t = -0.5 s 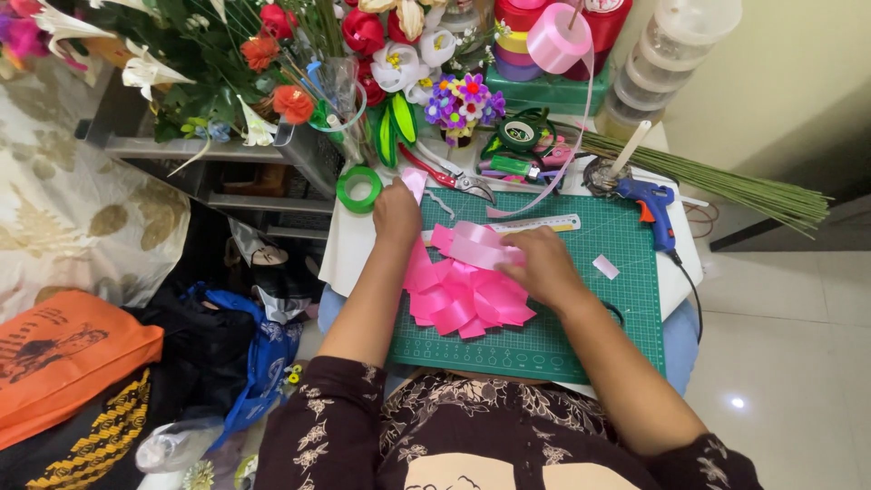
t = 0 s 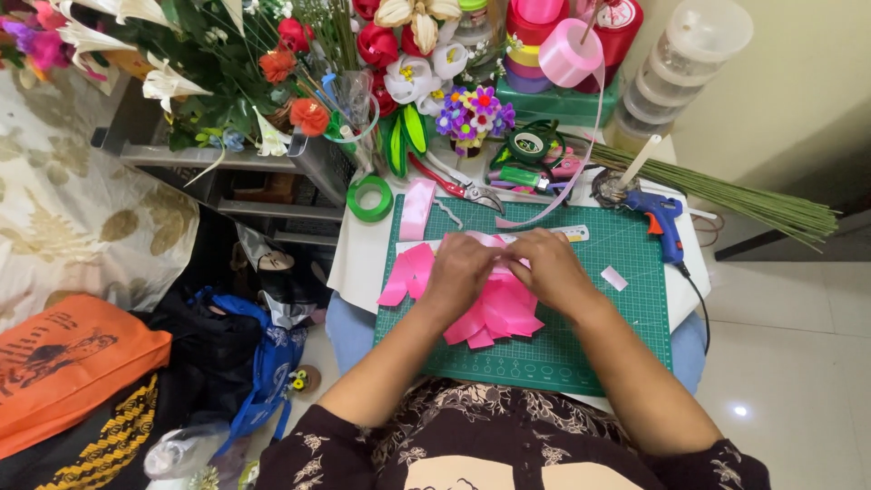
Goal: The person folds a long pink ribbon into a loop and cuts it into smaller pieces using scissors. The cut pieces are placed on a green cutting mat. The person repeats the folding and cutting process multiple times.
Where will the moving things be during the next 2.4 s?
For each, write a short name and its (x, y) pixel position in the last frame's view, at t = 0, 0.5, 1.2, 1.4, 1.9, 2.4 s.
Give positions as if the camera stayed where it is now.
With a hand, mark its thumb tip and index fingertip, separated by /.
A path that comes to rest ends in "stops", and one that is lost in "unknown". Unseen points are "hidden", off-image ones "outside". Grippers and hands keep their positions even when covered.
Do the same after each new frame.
light pink ribbon piece: (487, 242) (410, 204) (413, 213) stops
light pink ribbon piece: hidden (480, 248) (502, 262) (502, 266) (510, 270) (514, 273)
left hand: (496, 260)/(503, 253) (405, 196)/(404, 186) (473, 245)/(475, 240) (478, 267)/(480, 243) (489, 279)/(487, 246) (490, 271)/(489, 238)
right hand: (508, 266)/(503, 259) (490, 257)/(492, 238) (521, 264)/(518, 260) (520, 268)/(516, 262) (522, 286)/(521, 263) (523, 286)/(524, 268)

